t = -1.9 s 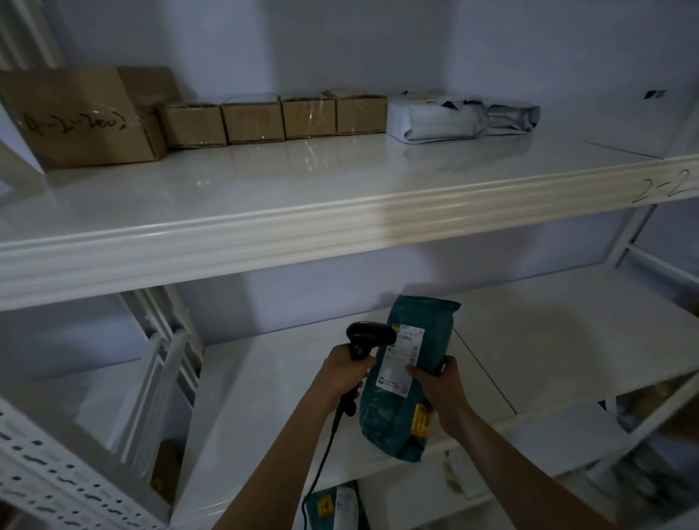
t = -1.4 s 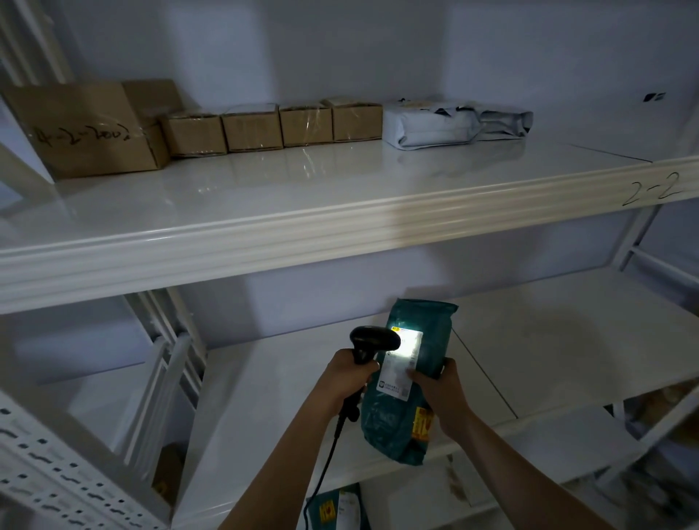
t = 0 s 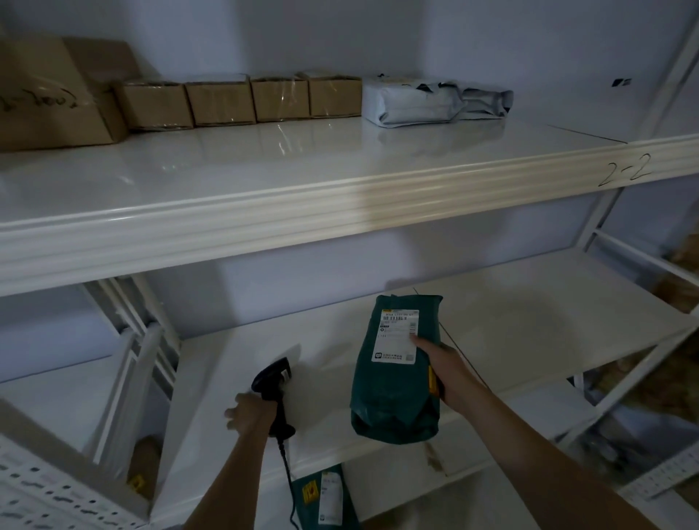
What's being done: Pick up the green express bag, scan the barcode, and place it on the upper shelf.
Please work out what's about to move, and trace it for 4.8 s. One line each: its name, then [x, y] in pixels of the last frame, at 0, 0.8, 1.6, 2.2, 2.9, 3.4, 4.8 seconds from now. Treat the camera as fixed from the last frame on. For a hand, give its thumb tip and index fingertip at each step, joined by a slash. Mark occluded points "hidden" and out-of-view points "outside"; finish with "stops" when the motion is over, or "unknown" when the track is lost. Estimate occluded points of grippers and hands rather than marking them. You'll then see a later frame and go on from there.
green express bag: [398, 367] [540, 361] outside outside [558, 90] [545, 85] [565, 94]
black barcode scanner: [274, 396] [316, 396] hidden hidden hidden hidden hidden
narrow gray express bag: [484, 102] [484, 102] [484, 102] [484, 102] [484, 102] [490, 87] [548, 80]
left hand: [277, 403]/[254, 407] [505, 358]/[528, 322] outside outside [528, 100]/[549, 74] [494, 117]/[497, 65] [537, 84]/[540, 68]
right hand: [406, 337]/[406, 342] [541, 343]/[535, 348] outside outside [583, 107]/[560, 77] [585, 108]/[546, 56] [595, 82]/[567, 70]

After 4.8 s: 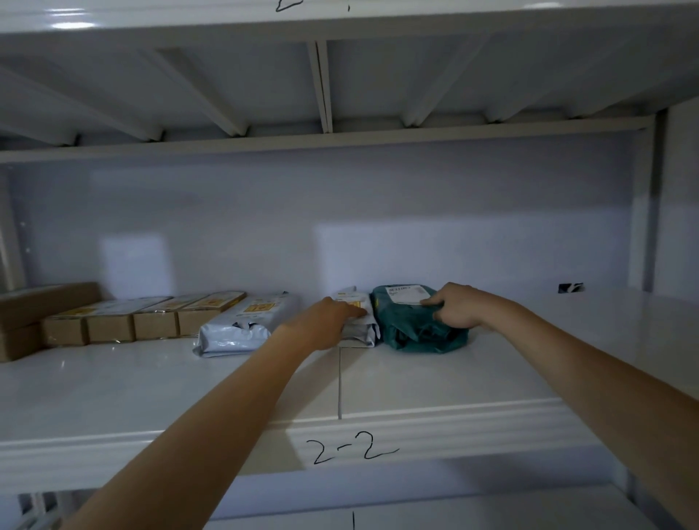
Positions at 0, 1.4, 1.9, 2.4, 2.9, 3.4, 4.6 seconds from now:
green express bag: [417, 319] [431, 317] [431, 317] [431, 317] [431, 317] [422, 315] [479, 313]
wide gray express bag: [245, 325] [255, 325] [266, 324] [264, 328] [258, 328] [297, 325] [332, 321]
narrow gray express bag: [356, 318] [395, 309] stops
left hand: [348, 320]/[365, 303] [233, 348]/[254, 316] [237, 342]/[275, 309] [178, 312]/[193, 285] [196, 323]/[216, 303] [302, 333]/[308, 323] [323, 339]/[335, 303]
right hand: [437, 312]/[419, 297] [265, 323]/[266, 312] [278, 335]/[284, 325] [238, 302]/[251, 282] [224, 288]/[254, 295] [388, 304]/[419, 293] [432, 304]/[461, 283]

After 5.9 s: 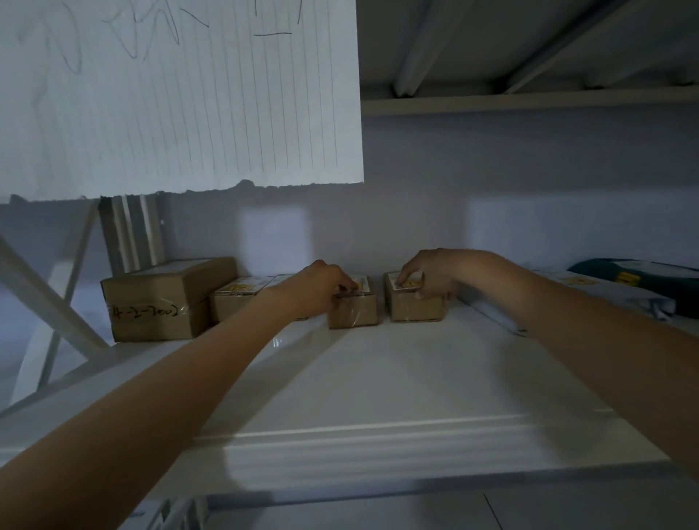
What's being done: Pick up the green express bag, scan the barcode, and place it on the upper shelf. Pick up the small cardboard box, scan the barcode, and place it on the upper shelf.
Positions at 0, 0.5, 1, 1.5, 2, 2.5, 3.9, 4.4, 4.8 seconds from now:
small taped brown box: [275, 286] [285, 302] [285, 300] [301, 306] [288, 304] [299, 303] [300, 310] stops
small taped brown box: [235, 299] [238, 301] [241, 303] [241, 311] stops
left hand: [337, 296]/[356, 283] [312, 277]/[327, 268] [233, 311]/[243, 301] [236, 298]/[255, 289] [259, 324]/[266, 301] [291, 308]/[292, 282] outside unknown
right hand: [416, 295]/[397, 284] [406, 286]/[395, 265] [281, 307]/[276, 286] [301, 308]/[286, 287] [314, 319]/[317, 279] [339, 321]/[335, 277] outside unknown

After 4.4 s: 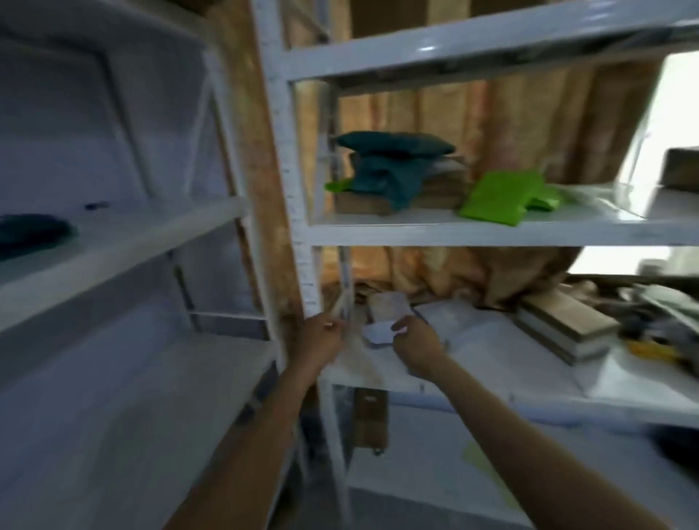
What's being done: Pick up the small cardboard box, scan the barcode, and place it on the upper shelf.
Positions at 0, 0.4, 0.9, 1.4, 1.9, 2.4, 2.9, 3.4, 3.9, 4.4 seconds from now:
small cardboard box with white label: hidden [431, 355] [431, 355] [436, 353] [380, 374] [230, 502] outside outside outside outside
left hand: [338, 328]/[344, 334] [431, 346]/[437, 352] [425, 335]/[428, 338] [433, 335]/[421, 342] [372, 363]/[367, 370] outside outside outside outside unknown
right hand: [397, 335]/[394, 335] [499, 357]/[493, 354] [452, 339]/[454, 346] [439, 334]/[440, 348] [383, 352]/[383, 350] [227, 478]/[231, 466] outside outside outside outside

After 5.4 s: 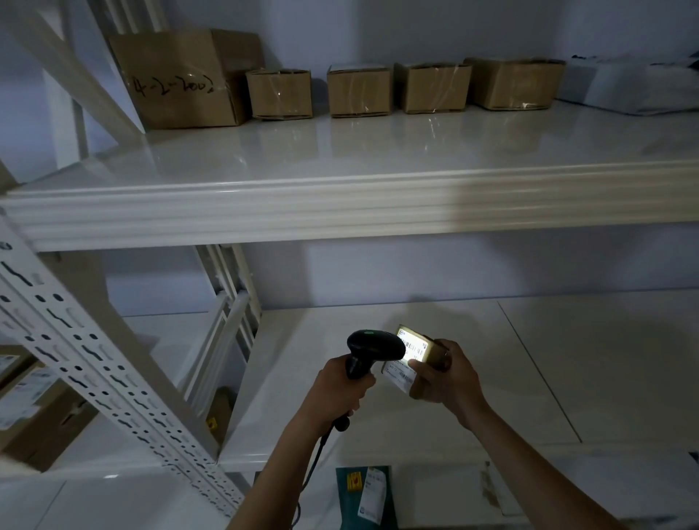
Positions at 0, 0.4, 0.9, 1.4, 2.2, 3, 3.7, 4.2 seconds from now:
black barcode scanner: [364, 360] [349, 363] [362, 361] [363, 361] [356, 359] [351, 364] [347, 363] [339, 385]
small cardboard box with white label: [414, 361] [417, 361] [417, 360] [415, 362] [413, 362] [412, 368] [414, 370] [422, 372]
left hand: [371, 377]/[367, 381] [361, 379]/[359, 374] [370, 378]/[369, 374] [370, 376]/[368, 376] [363, 377]/[361, 374] [358, 381]/[356, 379] [354, 381]/[354, 374] [339, 394]/[338, 398]

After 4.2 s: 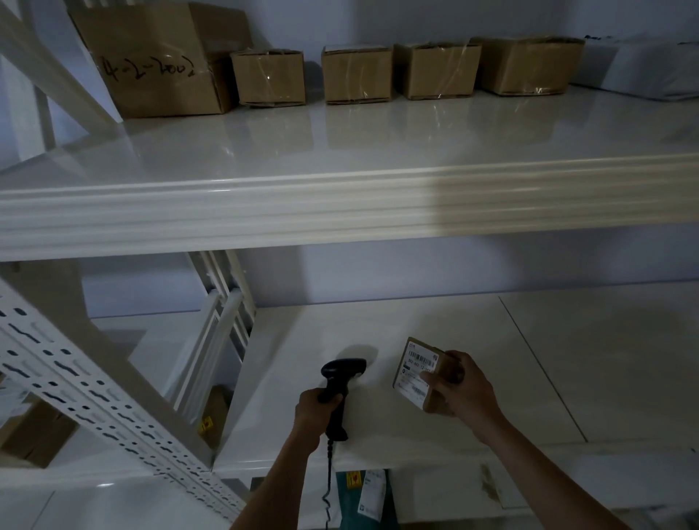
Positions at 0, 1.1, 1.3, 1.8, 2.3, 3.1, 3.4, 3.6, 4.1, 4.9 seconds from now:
black barcode scanner: [337, 388] [387, 411] [387, 411] [387, 411] hidden hidden hidden hidden hidden hidden
small cardboard box with white label: [425, 375] [528, 359] [626, 388] outside hidden outside outside outside outside outside
left hand: [338, 397]/[337, 401] [555, 372]/[510, 308] [656, 394]/[590, 337] outside unknown
right hand: [422, 375]/[439, 354] [571, 319]/[537, 340] [656, 373]/[645, 346] outside unknown

